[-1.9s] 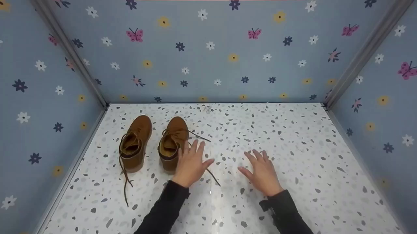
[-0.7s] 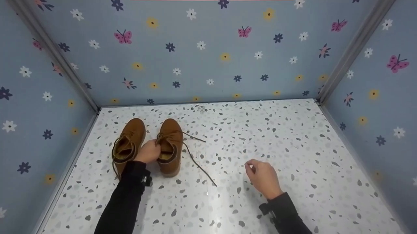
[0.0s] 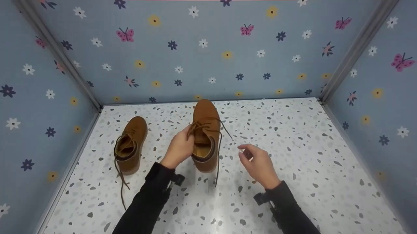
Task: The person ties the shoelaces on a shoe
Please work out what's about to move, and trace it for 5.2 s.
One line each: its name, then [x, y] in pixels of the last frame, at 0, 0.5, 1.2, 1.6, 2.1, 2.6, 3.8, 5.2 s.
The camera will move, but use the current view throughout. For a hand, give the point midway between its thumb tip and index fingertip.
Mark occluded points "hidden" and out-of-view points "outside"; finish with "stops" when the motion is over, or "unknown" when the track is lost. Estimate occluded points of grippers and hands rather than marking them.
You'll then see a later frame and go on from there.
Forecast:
brown ankle boot: [206, 135] [237, 136] [229, 181] stops
brown shoelace: [208, 127] [239, 127] [238, 170] [239, 170] [235, 169] [231, 171] [230, 172] [244, 170]
left hand: [189, 123] [216, 126] [213, 170] [218, 166] [217, 162] [204, 157] [191, 150] [248, 144]
right hand: [234, 148] [251, 141] [254, 164] [255, 164] [252, 162] [257, 162] [270, 161] [276, 168]

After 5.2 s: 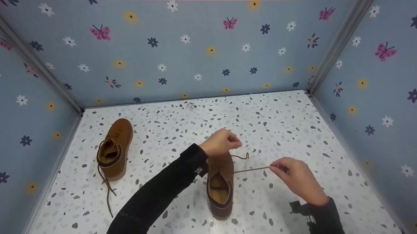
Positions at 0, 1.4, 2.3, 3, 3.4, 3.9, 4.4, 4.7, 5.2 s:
brown shoelace: [233, 169] [218, 157] [220, 160] [223, 163] [222, 164] [220, 167] [217, 170] stops
left hand: [236, 142] [187, 153] [209, 154] [203, 165] [203, 164] [208, 163] stops
right hand: [265, 165] [207, 135] [226, 151] [256, 138] [255, 149] [238, 164] [218, 176] [217, 173] [224, 169]

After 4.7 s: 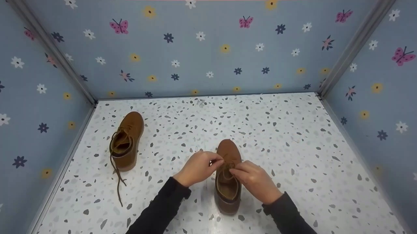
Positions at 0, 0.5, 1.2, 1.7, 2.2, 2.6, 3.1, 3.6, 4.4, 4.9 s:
left hand: [219, 159] [217, 161] [216, 163] [214, 162] [216, 165] [215, 162] [209, 164] [208, 171] [197, 171] [201, 170]
right hand: [227, 169] [234, 165] [229, 159] [268, 145] [242, 161] [231, 165] [242, 167] [253, 160] [258, 171] [254, 171]

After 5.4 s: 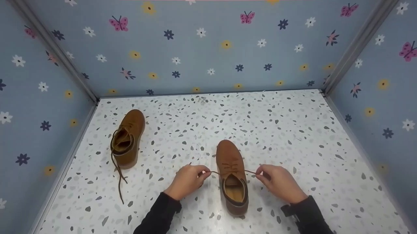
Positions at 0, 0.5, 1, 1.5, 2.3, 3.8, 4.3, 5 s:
brown shoelace: [232, 171] [231, 170] [231, 170] [232, 170] [231, 168] [218, 165] [219, 164] [220, 168]
left hand: [206, 170] [207, 151] [217, 153] [216, 154] [216, 160] [210, 155] [212, 154] [212, 163]
right hand: [251, 173] [249, 175] [252, 177] [257, 175] [252, 157] [215, 170] [216, 168] [223, 164]

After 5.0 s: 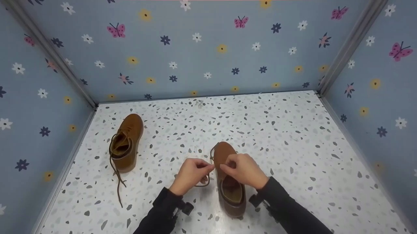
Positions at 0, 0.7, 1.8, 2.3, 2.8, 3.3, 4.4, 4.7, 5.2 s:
brown shoelace: [218, 169] [225, 171] [229, 174] [227, 173] [225, 173] [226, 174] [229, 173] [227, 171] [226, 170]
left hand: [209, 165] [218, 174] [228, 179] [220, 182] [220, 173] [217, 171] stops
right hand: [220, 165] [222, 160] [223, 160] [222, 161] [219, 176] [224, 181] [234, 176] [227, 167] [224, 167]

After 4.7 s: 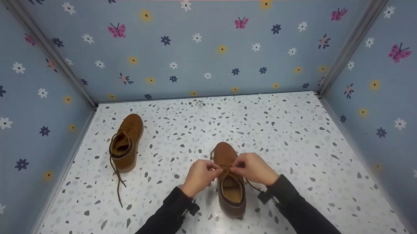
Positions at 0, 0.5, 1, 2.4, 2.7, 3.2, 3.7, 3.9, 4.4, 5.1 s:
left hand: [217, 168] [216, 168] [216, 168] [218, 169] [219, 170] [220, 161] [222, 165] [221, 164] [220, 162] [210, 163]

